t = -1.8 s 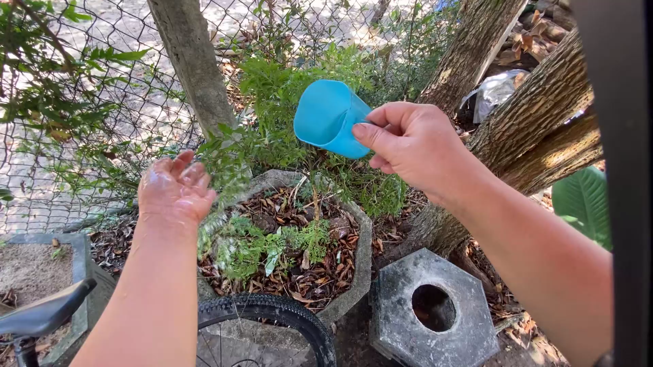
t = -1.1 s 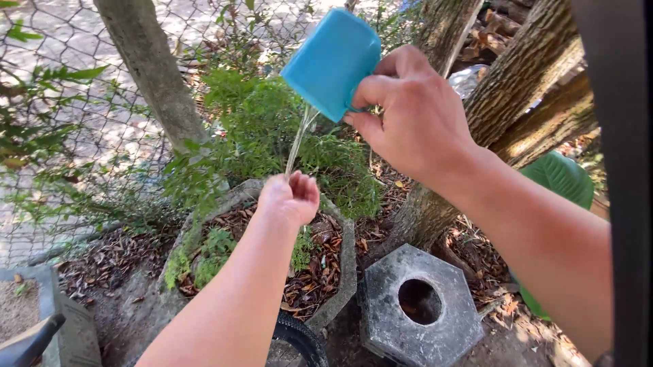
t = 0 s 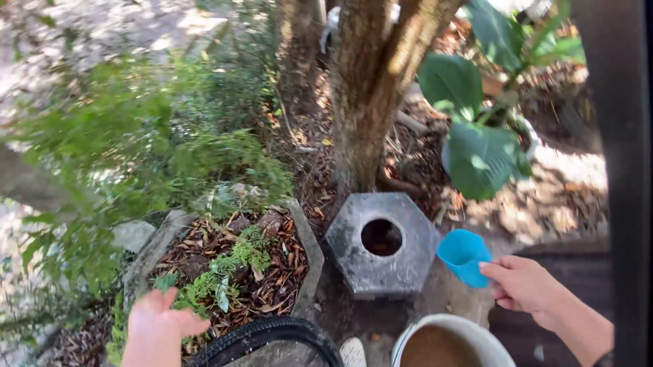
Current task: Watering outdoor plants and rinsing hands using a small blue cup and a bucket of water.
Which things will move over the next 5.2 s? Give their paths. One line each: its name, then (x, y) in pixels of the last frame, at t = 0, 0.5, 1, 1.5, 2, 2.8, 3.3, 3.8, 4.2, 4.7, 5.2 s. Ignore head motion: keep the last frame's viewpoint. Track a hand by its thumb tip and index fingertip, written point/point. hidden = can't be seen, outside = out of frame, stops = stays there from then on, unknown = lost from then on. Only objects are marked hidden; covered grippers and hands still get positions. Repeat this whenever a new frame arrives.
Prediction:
small blue plastic cup: (465, 257) outside outside (476, 344) (502, 306) (459, 154) (435, 118) (357, 96) (224, 128) (141, 89) (125, 69)
left hand: (144, 277)/(173, 269) (262, 298)/(267, 299) (273, 292)/(274, 296) (265, 306)/(267, 309) (308, 293)/(308, 298) (241, 209)/(246, 211) (185, 219)/(193, 222) (165, 207)/(161, 197) (166, 150)/(119, 105) (169, 103)/(105, 80) (167, 89)/(73, 52)
right hand: (481, 261)/(482, 267) outside outside (347, 357)/(346, 359) (501, 334)/(499, 326) (492, 175)/(492, 171) (470, 137)/(462, 139) (392, 94)/(390, 107) (260, 99)/(258, 105) (188, 59)/(189, 80) (161, 92)/(167, 98)

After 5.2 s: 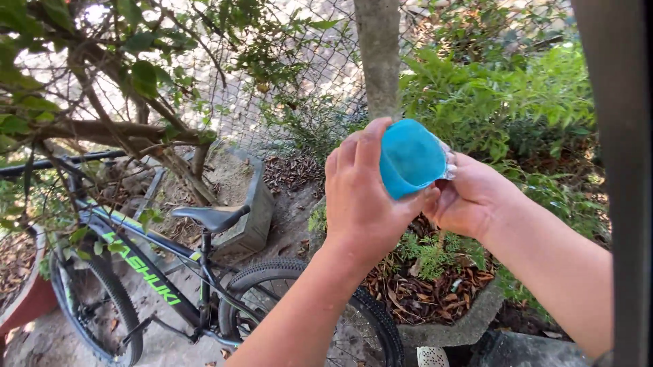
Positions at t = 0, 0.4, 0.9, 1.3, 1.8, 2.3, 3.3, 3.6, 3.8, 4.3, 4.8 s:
small blue plastic cup: (411, 158) (358, 158) (363, 170) (359, 181) (353, 185) (357, 185) (376, 195) (340, 196) (336, 199) (374, 203) (293, 208)
left hand: (427, 196)/(388, 120) (387, 186)/(329, 133) (390, 198)/(337, 139) (380, 204)/(331, 152) (378, 212)/(324, 157) (373, 210)/(327, 155) (384, 223)/(355, 161) (360, 221)/(314, 168) (356, 223)/(308, 172) (380, 232)/(353, 168) (320, 226)/(259, 186)
right hand: (437, 154)/(432, 166) (424, 113)/(423, 133) (453, 139)/(447, 153) (403, 152)/(411, 171) (490, 120)/(488, 136) (406, 151)/(412, 170) (410, 175)/(408, 199) (447, 132)/(445, 166) (524, 85)/(515, 110) (408, 189)/(406, 206) (373, 66)/(354, 76)

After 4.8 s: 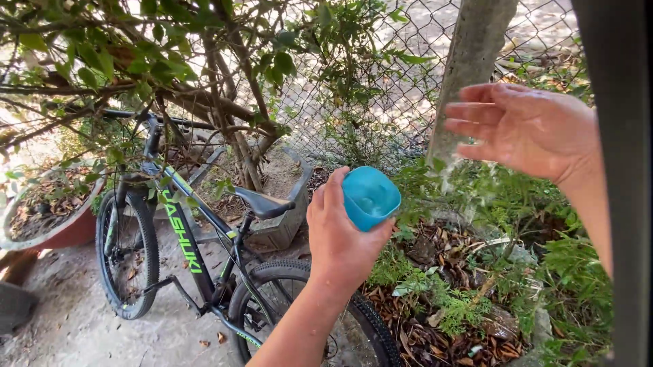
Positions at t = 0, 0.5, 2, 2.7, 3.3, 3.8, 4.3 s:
small blue plastic cup: (369, 198) (425, 202) (500, 195) (536, 210) (500, 202) (501, 203) (560, 219)
left hand: (388, 223)/(345, 169) (425, 231)/(417, 166) (499, 227)/(490, 154) (512, 239)/(538, 168) (500, 232)/(487, 163) (501, 232)/(492, 162) (536, 246)/(582, 182)
right hand: (494, 86)/(470, 91) (442, 202)/(441, 218) (574, 179)/(572, 191) (608, 223)/(594, 231) (620, 186)/(595, 193) outside (556, 231)/(534, 242)

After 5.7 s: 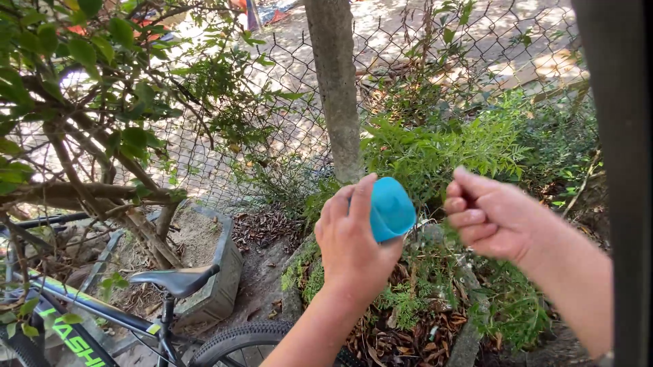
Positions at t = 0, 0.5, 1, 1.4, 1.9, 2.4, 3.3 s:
small blue plastic cup: (389, 209) (392, 210) (403, 201) (338, 203) (383, 206) (397, 197) (393, 207)
left hand: (396, 237)/(372, 177) (394, 238)/(377, 178) (397, 226)/(402, 166) (357, 228)/(312, 176) (385, 236)/(370, 175) (399, 226)/(390, 161) (389, 232)/(393, 172)
right hand: (458, 170)/(462, 193) (514, 150)/(510, 157) (420, 202)/(411, 208) (421, 113)/(401, 107) (445, 178)/(433, 187) (421, 188)/(419, 201) (467, 169)/(459, 173)

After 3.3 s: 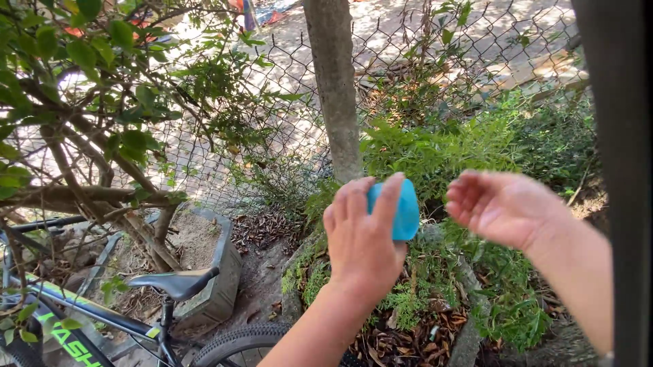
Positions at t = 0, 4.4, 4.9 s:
small blue plastic cup: (399, 210) outside (507, 125)
left hand: (394, 236)/(400, 174) (359, 215)/(363, 221) (388, 159)/(407, 161)
right hand: (475, 172)/(467, 176) outside (554, 141)/(539, 159)

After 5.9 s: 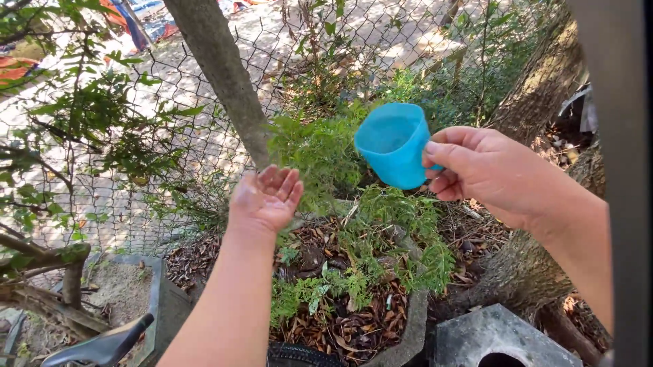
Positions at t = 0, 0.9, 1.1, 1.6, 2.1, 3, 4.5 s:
small blue plastic cup: (395, 146) (368, 141) (363, 146) (298, 161) (348, 148) (313, 145) (254, 177)
left hand: (245, 176)/(268, 169) (210, 149)/(225, 150) (189, 183)/(212, 173) (261, 224)/(275, 218) (198, 147)/(218, 143) (231, 191)/(232, 191) (283, 203)/(219, 178)
right hand: (428, 153)/(422, 162) (400, 139)/(396, 140) (397, 146)/(393, 149) (329, 170)/(324, 178) (378, 146)/(376, 154) (339, 146)/(340, 151) (305, 121)/(306, 133)

